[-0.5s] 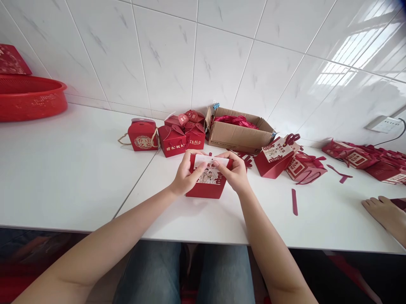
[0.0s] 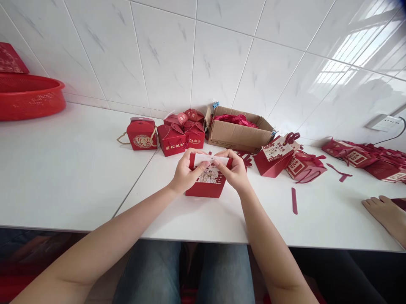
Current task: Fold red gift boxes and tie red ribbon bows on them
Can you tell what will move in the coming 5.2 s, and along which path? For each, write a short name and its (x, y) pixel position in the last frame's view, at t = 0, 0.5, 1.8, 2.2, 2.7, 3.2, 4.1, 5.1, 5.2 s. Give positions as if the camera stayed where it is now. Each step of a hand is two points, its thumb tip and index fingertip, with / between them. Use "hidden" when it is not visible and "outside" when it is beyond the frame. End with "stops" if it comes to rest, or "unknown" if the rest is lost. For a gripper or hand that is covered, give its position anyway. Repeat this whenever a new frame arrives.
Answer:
red tapered gift box: (206, 178) (207, 178) (203, 174) (203, 173) (204, 174) (215, 190) (211, 189) (208, 190) (208, 190)
white and red printed card: (209, 169) (210, 170) (205, 165) (205, 166) (206, 165) (216, 184) (215, 181) (211, 182) (211, 182)
dark red handle strip: hidden hidden hidden (247, 164) (252, 173) (243, 186) (231, 176) hidden hidden
left hand: (210, 162)/(204, 157) (210, 162)/(204, 157) (206, 160)/(199, 160) (205, 160)/(198, 159) (205, 162)/(198, 158) (218, 181)/(214, 178) (218, 177)/(213, 176) (219, 179)/(216, 175) (218, 179)/(216, 174)
right hand: (214, 161)/(217, 161) (214, 161)/(219, 162) (248, 170)/(244, 167) (251, 166)/(249, 163) (250, 158)/(248, 159) (240, 165)/(240, 161) (227, 179)/(226, 181) (225, 176)/(223, 178) (225, 176)/(223, 179)

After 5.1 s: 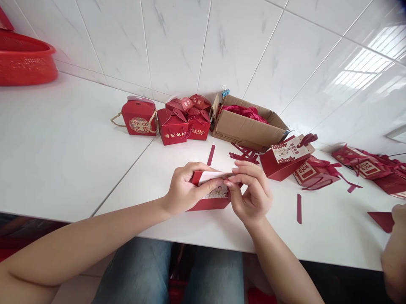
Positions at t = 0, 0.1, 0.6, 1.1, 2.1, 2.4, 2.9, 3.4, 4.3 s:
red tapered gift box: (209, 193) (209, 193) (209, 194) (208, 194) (210, 192) (208, 193) (199, 224) (192, 239) (218, 188)
white and red printed card: (214, 184) (214, 184) (214, 184) (214, 184) (219, 189) (214, 196) (209, 229) (206, 234) (227, 178)
left hand: (223, 181)/(221, 175) (222, 181)/(221, 175) (222, 180)/(220, 175) (220, 179)/(217, 175) (214, 196)/(214, 190) (207, 189)/(210, 195) (219, 221)/(226, 230) (221, 224)/(224, 233) (235, 173)/(226, 159)
right hand: (232, 179)/(231, 182) (231, 178)/(230, 182) (231, 176)/(230, 182) (229, 178)/(228, 181) (224, 195)/(230, 194) (222, 214)/(227, 205) (226, 233)/(227, 222) (226, 233)/(224, 227) (237, 165)/(240, 173)

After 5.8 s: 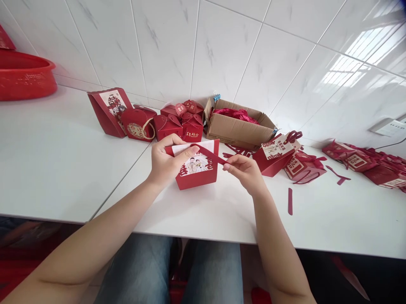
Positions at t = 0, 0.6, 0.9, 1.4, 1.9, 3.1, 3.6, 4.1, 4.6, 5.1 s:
red tapered gift box: (197, 167) (214, 179) (211, 179) (210, 178) (210, 178) (207, 180) (209, 179) (209, 179) (209, 187) (213, 190)
white and red printed card: (195, 158) (219, 182) (219, 182) (214, 179) (212, 179) (209, 180) (210, 180) (211, 179) (210, 184) (216, 188)
dark red handle strip: (211, 155) (244, 183) (240, 183) (233, 183) (230, 187) (226, 195) (226, 195) (225, 194) (229, 179) (235, 181)
left hand: (197, 148)/(185, 151) (223, 196)/(217, 193) (223, 196)/(216, 193) (221, 193)/(211, 189) (221, 193)/(210, 188) (220, 193)/(217, 186) (222, 192)/(219, 181) (221, 189)/(218, 185) (218, 181)/(214, 177) (220, 186)/(220, 180)
right hand: (223, 165)/(226, 166) (255, 164)/(263, 162) (243, 171)/(237, 166) (225, 180)/(223, 172) (224, 186)/(218, 178) (218, 198)/(215, 182) (221, 193)/(222, 189) (220, 192)/(223, 190) (224, 188)/(219, 175) (228, 181)/(223, 176)

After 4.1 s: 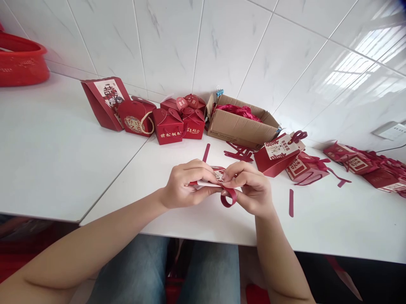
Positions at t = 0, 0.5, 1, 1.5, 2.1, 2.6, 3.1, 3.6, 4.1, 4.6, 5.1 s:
red tapered gift box: (211, 179) (213, 188) (216, 191) (212, 194) (213, 197) (212, 197) (212, 198) (212, 197) (211, 197) (211, 195) (258, 161)
white and red printed card: (214, 179) (216, 185) (220, 189) (217, 189) (219, 190) (217, 190) (218, 190) (217, 189) (215, 189) (218, 186) (266, 153)
dark red handle strip: (228, 196) (233, 181) (241, 182) (233, 174) (230, 165) (231, 167) (229, 163) (230, 162) (231, 167) (229, 162) (280, 138)
left hand: (224, 190)/(221, 186) (221, 182)/(217, 177) (223, 187)/(224, 181) (224, 186)/(223, 180) (223, 182)/(222, 177) (224, 179)/(222, 176) (224, 176)/(220, 176) (224, 175)/(218, 176) (226, 179)/(218, 176) (224, 174)/(216, 172) (214, 181)/(218, 156)
right hand: (223, 193)/(226, 192) (228, 190)/(223, 175) (231, 182)/(228, 177) (226, 184)/(223, 172) (226, 171)/(226, 155) (226, 171)/(232, 159) (230, 163)/(233, 153) (224, 170)/(228, 151) (221, 175)/(223, 171) (221, 197)/(222, 166) (260, 168)/(269, 170)

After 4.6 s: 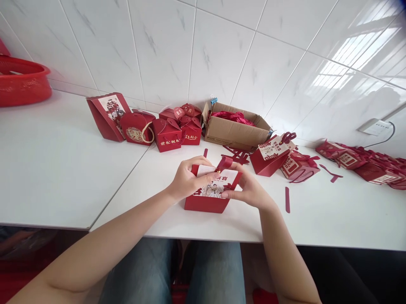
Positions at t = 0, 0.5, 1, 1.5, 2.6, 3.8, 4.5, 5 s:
red tapered gift box: (210, 192) (253, 161) (272, 156) (281, 153) (293, 149) stops
white and red printed card: (214, 183) (259, 154) (278, 149) (287, 147) (303, 144) stops
dark red handle strip: (225, 164) (271, 140) (290, 139) (297, 137) hidden hidden hidden hidden
red gift box with printed card and loop handle: (271, 155) (271, 155) (292, 153) (300, 153) (300, 161) stops
bunch of dark red handle strips: (237, 155) (237, 155) (237, 155) (237, 155) (245, 153) (229, 153) (226, 147) (227, 149)
left hand: (221, 175)/(214, 174) (213, 184)/(216, 160) (205, 184)/(213, 161) (205, 184)/(212, 161) (205, 184)/(212, 162) (207, 184)/(214, 167) (207, 184)/(214, 167) (197, 172)/(199, 160)
right hand: (220, 197)/(220, 169) (255, 169)/(264, 170) (273, 162)/(282, 163) (278, 158)/(293, 159) (264, 154)/(269, 151) (222, 158)/(224, 151) (220, 153)/(219, 150) (209, 165)/(201, 159)

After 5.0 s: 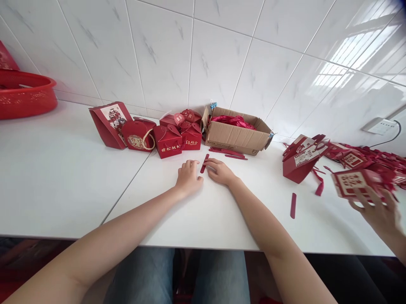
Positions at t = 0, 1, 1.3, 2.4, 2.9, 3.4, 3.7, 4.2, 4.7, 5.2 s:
dark red handle strip: (205, 163) (221, 152) hidden hidden hidden hidden hidden hidden hidden hidden
red gift box with wedding couple picture: (110, 124) (110, 124) (110, 124) (76, 121) (193, 156) stops
left hand: (199, 177)/(201, 165) (201, 179)/(202, 167) (198, 176)/(199, 163) (46, 104)/(36, 103) (182, 144)/(178, 141) (192, 156)/(184, 148) stops
right hand: (211, 170)/(202, 164) (222, 159)/(225, 155) (224, 160)/(225, 158) (228, 164)/(224, 164) (229, 164)/(226, 163) (236, 144)/(237, 134) (233, 135)/(231, 127) (230, 143)/(230, 143) (228, 138)/(225, 134) (228, 137)/(225, 136)

